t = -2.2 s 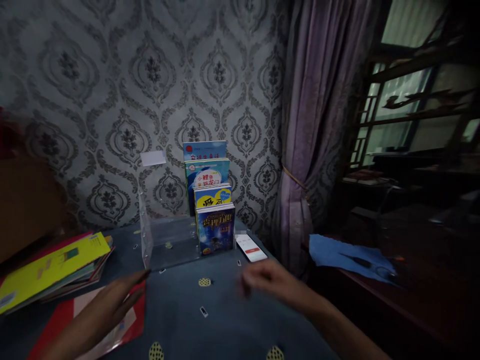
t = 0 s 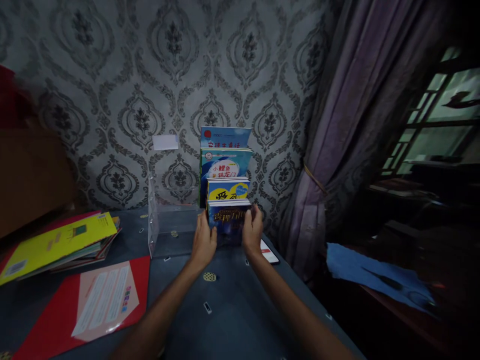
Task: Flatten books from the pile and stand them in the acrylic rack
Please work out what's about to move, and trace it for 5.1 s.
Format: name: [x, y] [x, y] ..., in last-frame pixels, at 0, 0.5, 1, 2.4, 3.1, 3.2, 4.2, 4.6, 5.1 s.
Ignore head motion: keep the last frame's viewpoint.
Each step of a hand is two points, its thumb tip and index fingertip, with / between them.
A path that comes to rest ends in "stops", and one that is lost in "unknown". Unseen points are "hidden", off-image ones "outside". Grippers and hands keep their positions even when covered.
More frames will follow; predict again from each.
red picture book: [90, 305] [90, 305] [90, 305] [94, 298] [124, 297] [128, 280] [181, 346] [183, 348] [179, 350]
left hand: [212, 228]/[209, 210] [222, 277]/[227, 280] [222, 278]/[225, 280] [97, 333]/[122, 308] [82, 322]/[100, 306] [87, 289]/[100, 272] [149, 294]/[154, 287] [151, 295]/[157, 282] [153, 293]/[158, 280]

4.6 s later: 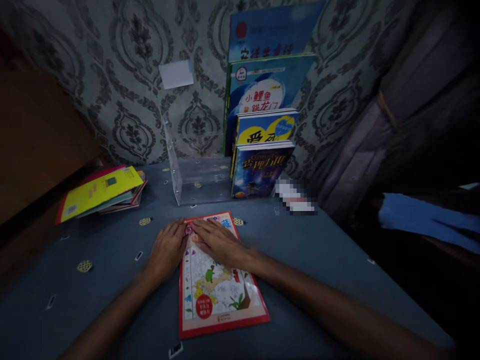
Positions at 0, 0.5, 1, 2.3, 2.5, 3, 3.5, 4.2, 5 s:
red picture book: [217, 273] [213, 273] [198, 274] [198, 276] [198, 277] [213, 264] [224, 249] [227, 251] [223, 251]
left hand: [184, 235]/[188, 225] [185, 233]/[188, 224] [202, 225]/[201, 228] [235, 240]/[229, 246] [237, 242]/[229, 246] [220, 271]/[224, 248] [225, 299]/[228, 277] [225, 299]/[231, 284] [198, 236]/[193, 220]
right hand: [197, 243]/[189, 227] [223, 231]/[219, 218] [236, 228]/[228, 226] [242, 220]/[232, 212] [240, 220]/[232, 212] [239, 218]/[231, 206] [242, 230]/[234, 228] [267, 306]/[260, 296] [240, 245]/[235, 234]

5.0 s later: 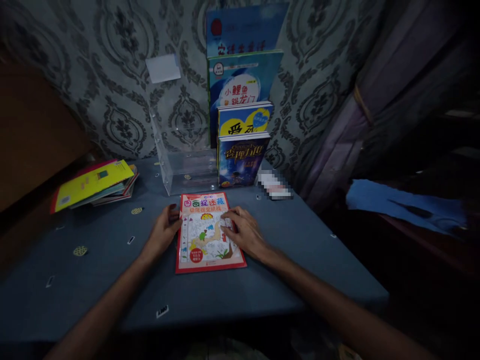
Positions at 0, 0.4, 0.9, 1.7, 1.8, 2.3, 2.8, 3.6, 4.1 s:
red picture book: [208, 232] [206, 223] [211, 232] [209, 239] [210, 241] [208, 240] [209, 235] [209, 239] [217, 229]
left hand: [185, 219]/[181, 206] [186, 208]/[189, 199] [182, 236]/[192, 235] [181, 246]/[191, 244] [182, 246]/[192, 244] [192, 238]/[203, 231] [222, 292]/[243, 276] [178, 253]/[202, 246] [184, 215]/[193, 218]
right hand: [223, 226]/[219, 217] [225, 212]/[223, 204] [229, 226]/[221, 225] [203, 211]/[189, 204] [213, 207]/[201, 199] [226, 220]/[217, 209] [226, 222]/[218, 212] [241, 272]/[230, 249] [241, 259]/[228, 237]

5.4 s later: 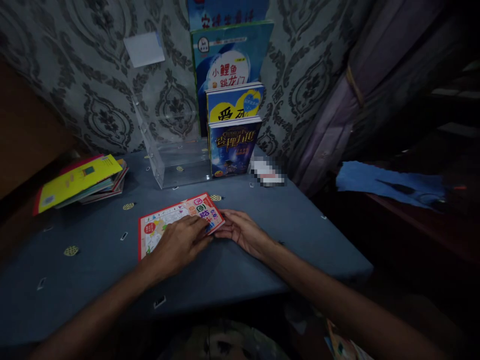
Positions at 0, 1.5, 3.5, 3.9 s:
red picture book: [178, 226] [168, 198] [135, 25] [141, 32]
left hand: [210, 236]/[209, 231] [137, 181]/[150, 192] unknown
right hand: [220, 210]/[215, 213] [196, 184]/[191, 184] [171, 27]/[166, 17] outside

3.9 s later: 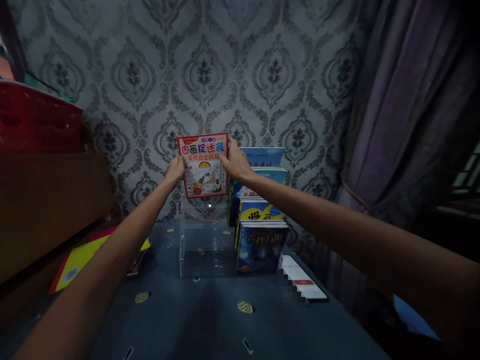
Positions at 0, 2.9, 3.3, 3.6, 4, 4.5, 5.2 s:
red picture book: [204, 165] [207, 175] stops
yellow book with red spine: [84, 261] [109, 248] [107, 252] [108, 252] [104, 258] [117, 304] outside

